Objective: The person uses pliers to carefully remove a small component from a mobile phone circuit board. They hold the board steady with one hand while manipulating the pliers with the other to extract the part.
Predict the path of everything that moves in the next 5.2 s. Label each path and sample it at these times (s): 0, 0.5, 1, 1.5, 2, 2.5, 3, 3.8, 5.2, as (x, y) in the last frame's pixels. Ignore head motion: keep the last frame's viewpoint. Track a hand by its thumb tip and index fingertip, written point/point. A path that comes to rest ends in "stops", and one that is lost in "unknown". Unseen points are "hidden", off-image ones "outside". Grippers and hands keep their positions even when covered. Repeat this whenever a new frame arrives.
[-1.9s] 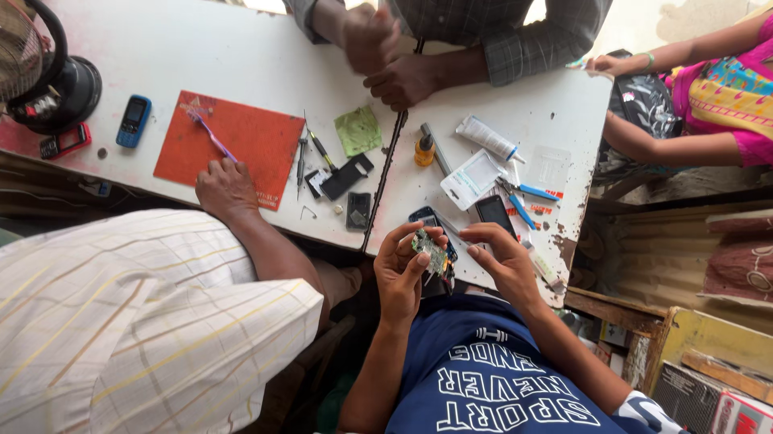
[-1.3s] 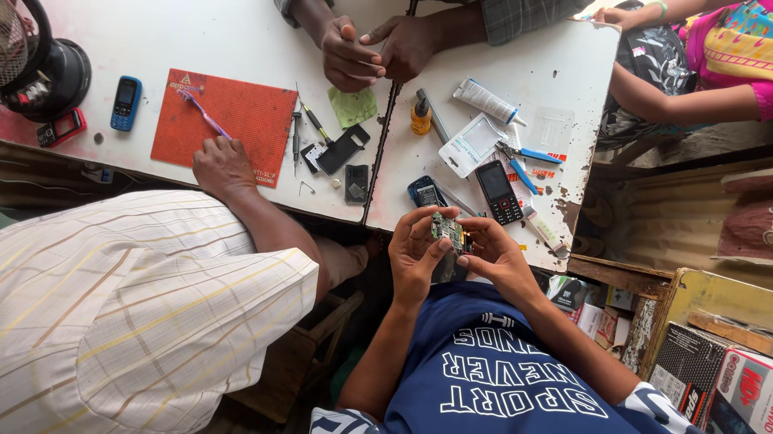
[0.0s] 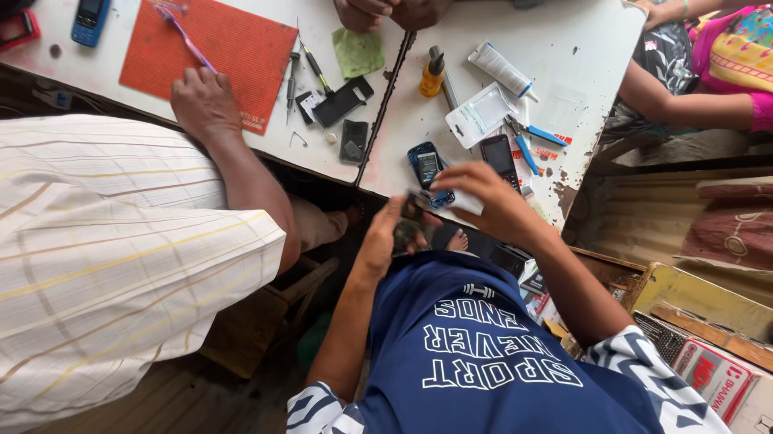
green phone circuit board with screen and speaker: (409, 222) (387, 201) (377, 198) (401, 205) (404, 216) (408, 225) (401, 230) (408, 236) (391, 213)
left hand: (391, 197)/(424, 206) (373, 185)/(393, 176) (357, 180)/(389, 158) (370, 204)/(397, 164) (373, 216)/(396, 164) (419, 262)/(379, 164) (410, 265)/(378, 171) (406, 271)/(381, 184) (412, 237)/(379, 186)
right hand: (453, 216)/(437, 186) (445, 202)/(430, 163) (443, 194)/(425, 156) (440, 240)/(437, 211) (446, 256)/(443, 224) (462, 252)/(458, 225) (456, 259)/(451, 235) (463, 258)/(452, 235) (453, 187)/(449, 161)

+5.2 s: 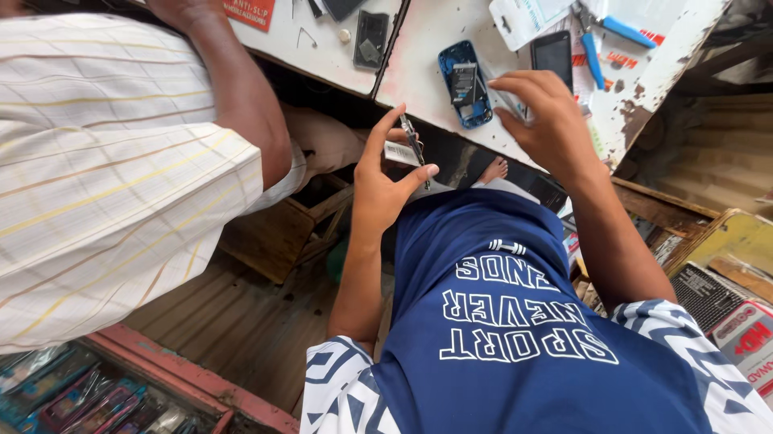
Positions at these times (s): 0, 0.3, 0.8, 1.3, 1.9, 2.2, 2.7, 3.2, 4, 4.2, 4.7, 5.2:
green phone circuit board with screen and speaker: (413, 147) (414, 136) (433, 100) (470, 80) (472, 87) stops
black phone battery with printed label: (464, 84) (464, 84) (504, 74) (529, 89) (651, 115) (656, 120) (634, 121) (520, 148) (504, 158) hidden hidden hidden
white and clear plastic pouch: (531, 14) (531, 14) (531, 14) (531, 14) outside (570, 4) (459, 65) (432, 102) (440, 112) (443, 121) (523, 167) (465, 186)
plain dark grey phone battery: hidden hidden (546, 84) (535, 86) (523, 88) stops
left hand: (437, 173)/(402, 109) (439, 150)/(405, 95) (459, 118)/(423, 68) (485, 100)/(437, 51) (540, 52)/(529, 3) (514, 48)/outside (449, 124)/(457, 66) (424, 110)/(452, 87) (460, 142)/(471, 83) (445, 132)/(476, 89) (502, 184)/(452, 116) (480, 178)/(472, 174)
right hand: (493, 114)/(492, 79) (474, 112)/(453, 59) (517, 110)/(526, 40) (512, 125)/(504, 68) (578, 154)/(622, 102) (578, 156)/(622, 105) (574, 157)/(588, 115) (494, 142)/(517, 128) (497, 136)/(506, 133) (500, 143)/(488, 136) (545, 159)/(562, 149) (494, 177)/(508, 166)

